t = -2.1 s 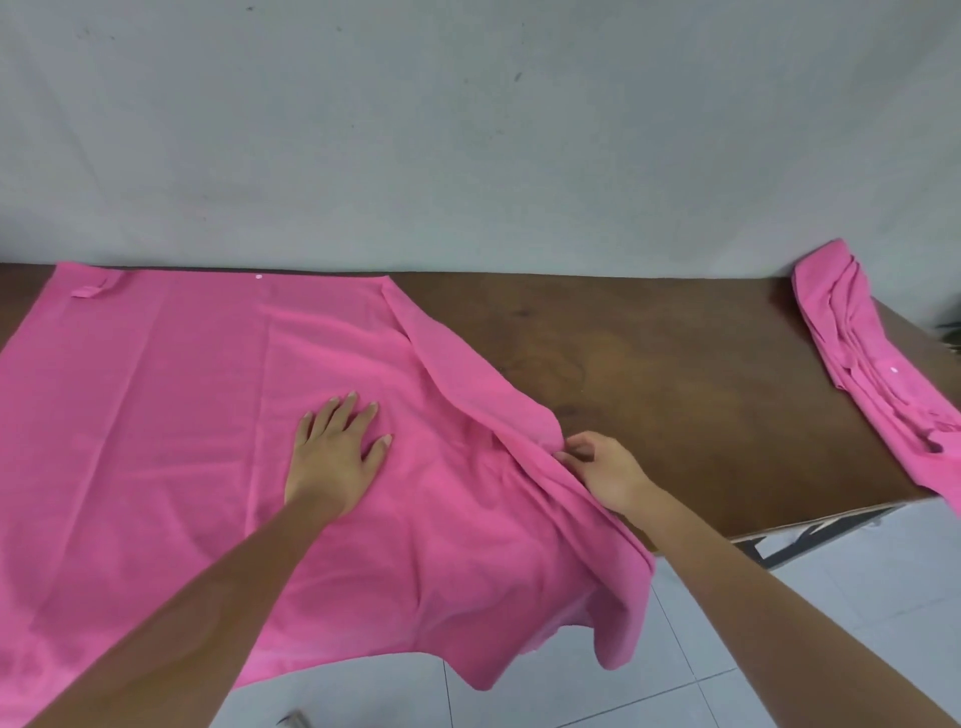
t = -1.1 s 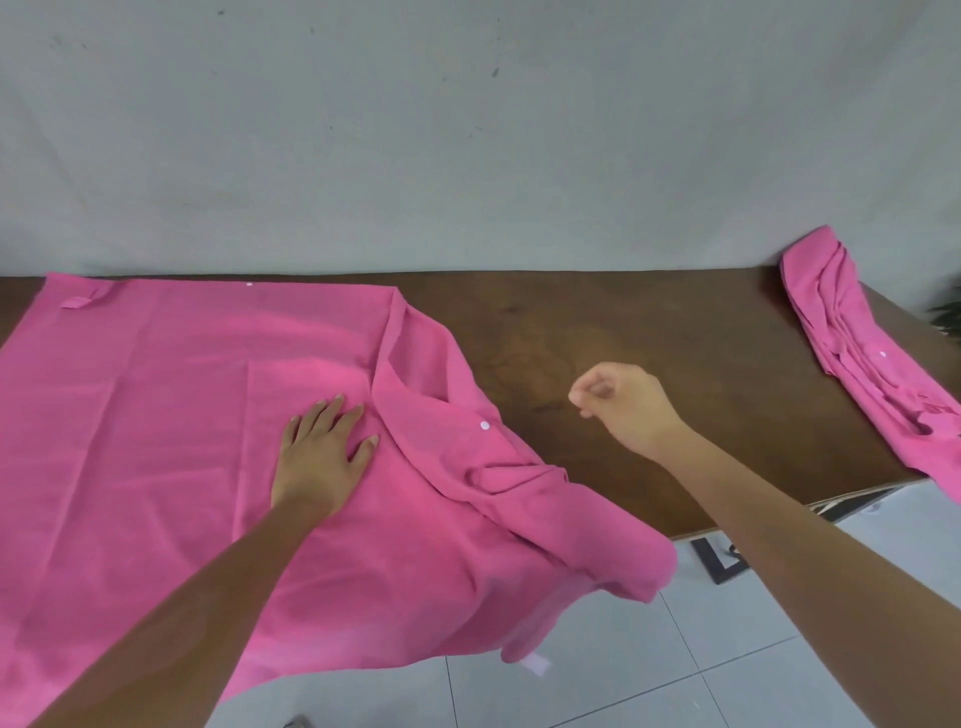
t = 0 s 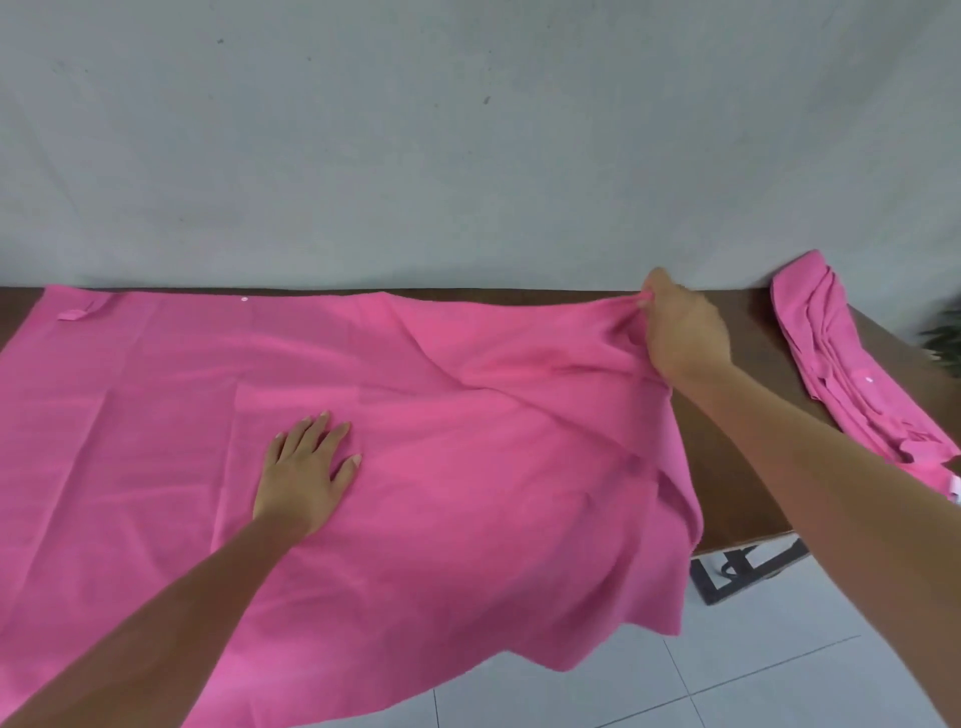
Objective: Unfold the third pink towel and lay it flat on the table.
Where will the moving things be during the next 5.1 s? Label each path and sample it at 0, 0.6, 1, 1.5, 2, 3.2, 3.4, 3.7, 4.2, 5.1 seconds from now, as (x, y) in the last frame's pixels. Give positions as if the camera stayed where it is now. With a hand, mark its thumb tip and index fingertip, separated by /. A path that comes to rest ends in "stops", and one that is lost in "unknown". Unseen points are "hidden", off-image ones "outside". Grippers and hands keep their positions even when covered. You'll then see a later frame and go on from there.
pink towel: (368, 495) (340, 461) (350, 483) (390, 481) (452, 471) (477, 478) (481, 460) (507, 449) (512, 426) (479, 443)
left hand: (353, 456)/(342, 425) (491, 439)/(500, 407) (519, 431)/(495, 427) (561, 413)/(537, 404) (597, 359)/(583, 356) (599, 391)/(577, 354) (605, 365)/(581, 333) (604, 332)/(577, 307) (598, 313)/(570, 290) (811, 447)/(793, 403)
right hand: (657, 304)/(658, 302) (517, 495)/(544, 498) (578, 493)/(598, 533) (766, 443)/(752, 442) (795, 400)/(805, 408) (726, 418)/(739, 400) (722, 391)/(733, 374) (704, 348)/(711, 332) (685, 317)/(688, 303) (809, 377)/(793, 360)

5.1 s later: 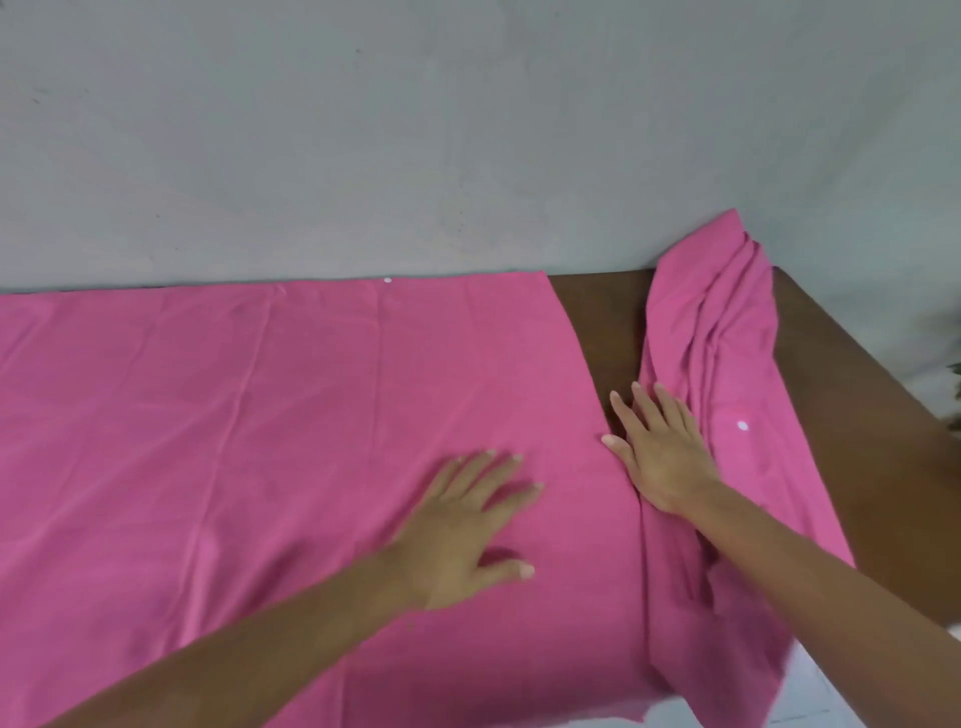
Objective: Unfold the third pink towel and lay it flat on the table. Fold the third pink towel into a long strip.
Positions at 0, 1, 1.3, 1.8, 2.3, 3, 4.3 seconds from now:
pink towel: (278, 480) (278, 480) (278, 480) (278, 480) (278, 480) (278, 480) (394, 508)
left hand: (530, 568)/(539, 481) (221, 642)/(225, 549) outside outside outside/(26, 688) (533, 553)/(546, 523) (576, 398)/(571, 389)
right hand: (610, 428)/(620, 391) (423, 505)/(435, 440) (132, 682)/(195, 564) outside/(162, 600) outside/(318, 611) (719, 666)/(732, 635) (696, 647)/(709, 675)

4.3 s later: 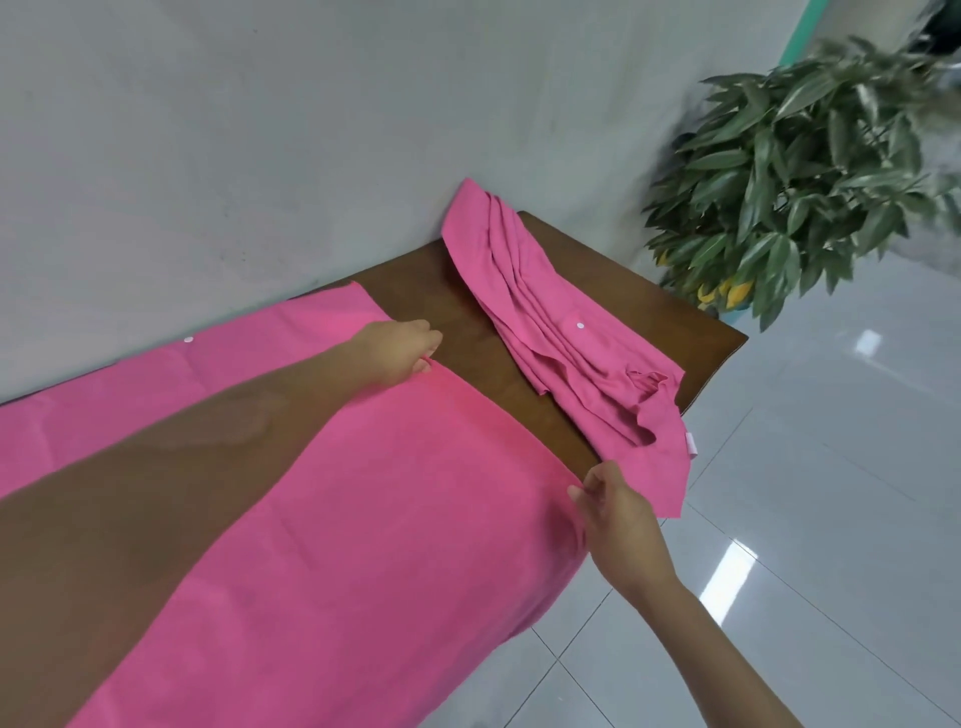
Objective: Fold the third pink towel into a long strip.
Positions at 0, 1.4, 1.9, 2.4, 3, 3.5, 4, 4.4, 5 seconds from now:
pink towel: (308, 533) outside outside outside hidden hidden hidden outside outside
left hand: (423, 363)/(416, 357) (32, 593)/outside outside outside unknown
right hand: (576, 486)/(589, 496) outside outside outside unknown

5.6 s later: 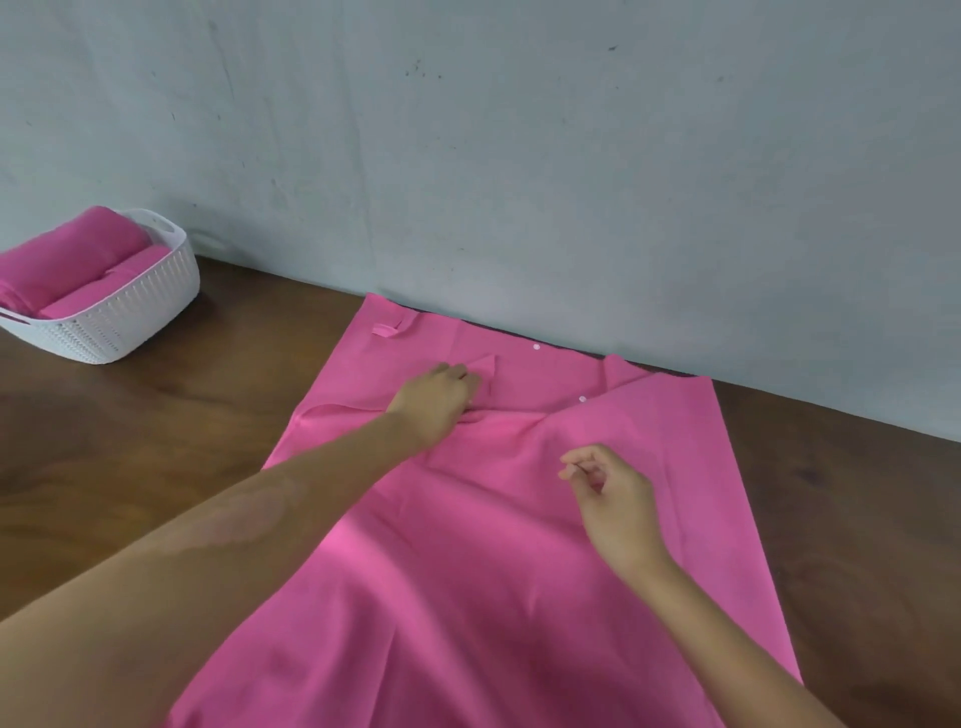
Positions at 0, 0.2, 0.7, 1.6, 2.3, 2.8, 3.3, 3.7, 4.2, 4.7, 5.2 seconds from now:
pink towel: (495, 548) (486, 537) (472, 522) (476, 481) (473, 473) (475, 474) (462, 493) (470, 556) (479, 566) (495, 573) (496, 579)
left hand: (460, 396)/(459, 392) (467, 411)/(461, 396) (403, 359)/(423, 343) (375, 295)/(371, 307) (390, 304)/(374, 302) (376, 286)/(366, 287) (371, 340)/(357, 340) (377, 428)/(364, 429) (379, 426)/(377, 425) (376, 421)/(374, 424) (373, 413)/(368, 417)
right hand: (574, 476)/(564, 467) (532, 446)/(520, 438) (516, 418)/(509, 399) (572, 389)/(573, 381) (572, 349)/(575, 355) (595, 360)/(606, 362) (650, 450)/(632, 451) (598, 498)/(614, 522) (651, 438)/(636, 402) (748, 450)/(732, 433) (772, 475)/(779, 484)

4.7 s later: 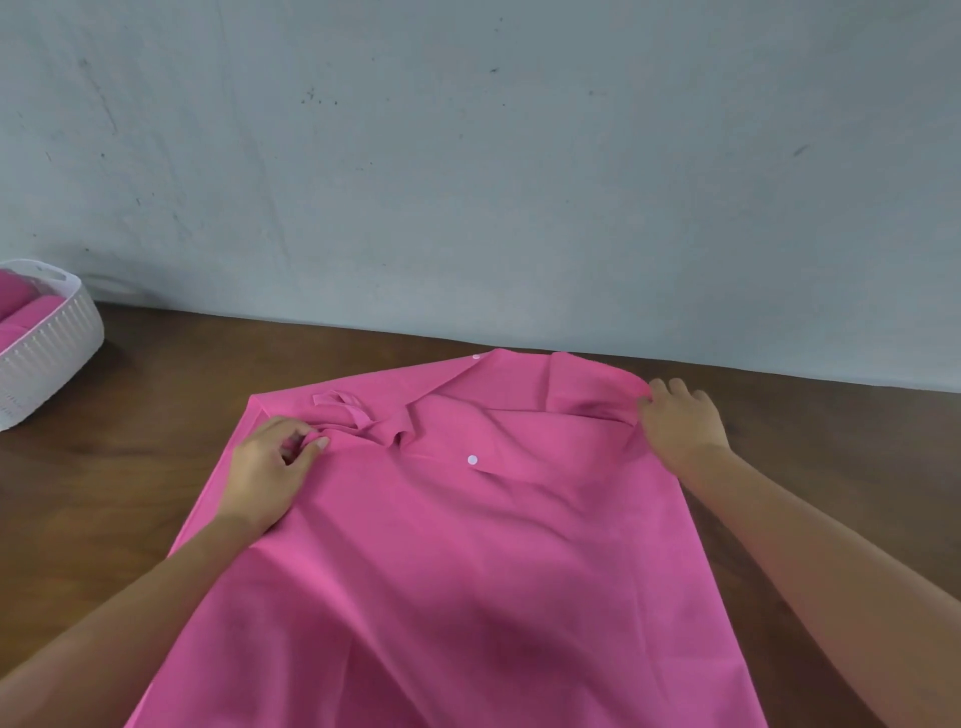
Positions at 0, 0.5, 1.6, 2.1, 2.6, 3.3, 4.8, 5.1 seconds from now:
pink towel: (458, 570) (460, 577) (438, 684) outside outside outside hidden outside
left hand: (319, 445)/(317, 448) (315, 437)/(309, 442) (113, 480)/(101, 479) outside outside unknown
right hand: (666, 415)/(652, 402) (689, 433)/(695, 440) (801, 494)/(767, 472) outside outside outside outside outside

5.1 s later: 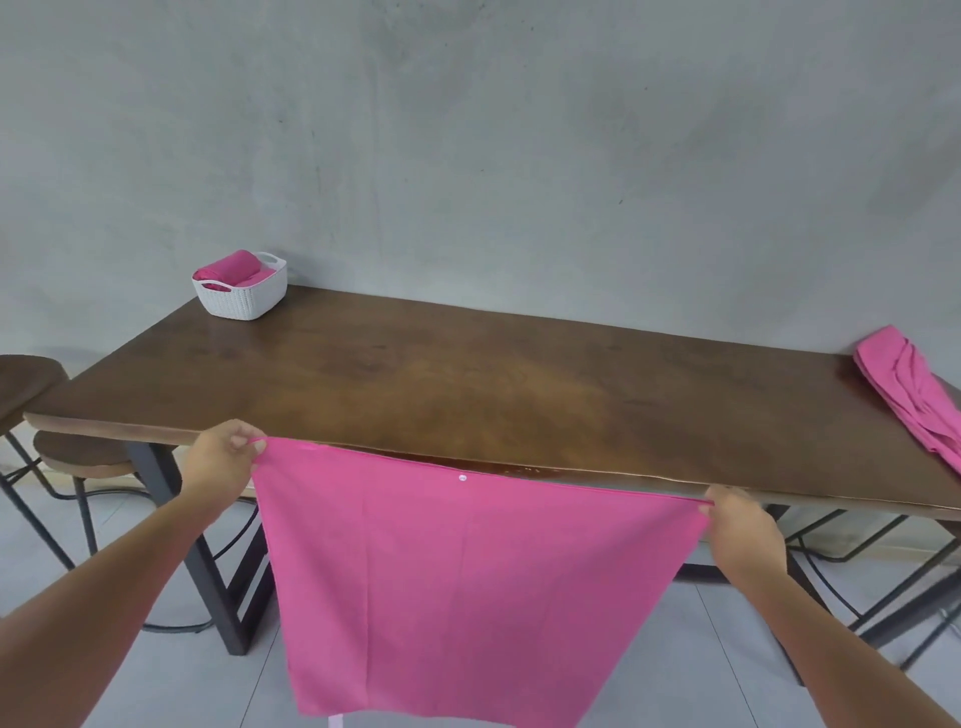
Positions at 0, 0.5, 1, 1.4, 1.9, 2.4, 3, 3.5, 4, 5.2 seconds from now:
pink towel: (458, 593) (428, 514) (450, 471) (468, 462) (481, 428) (470, 379) (466, 353) (461, 356) (460, 382) (496, 383)
left hand: (260, 445)/(263, 446) (261, 417)/(265, 421) (295, 383)/(301, 382) (326, 380)/(327, 382) (348, 345)/(349, 346) (360, 310)/(360, 311) (371, 291)/(371, 292) (378, 292)/(370, 291) (441, 331)/(435, 321) (625, 399)/(604, 387)
right hand: (714, 515)/(714, 522) (671, 481)/(666, 482) (657, 421)/(654, 418) (637, 428)/(635, 423) (616, 375)/(614, 376) (589, 335)/(589, 336) (577, 316)/(578, 319) (556, 319)/(571, 313) (549, 374)/(566, 370) (630, 453)/(642, 473)

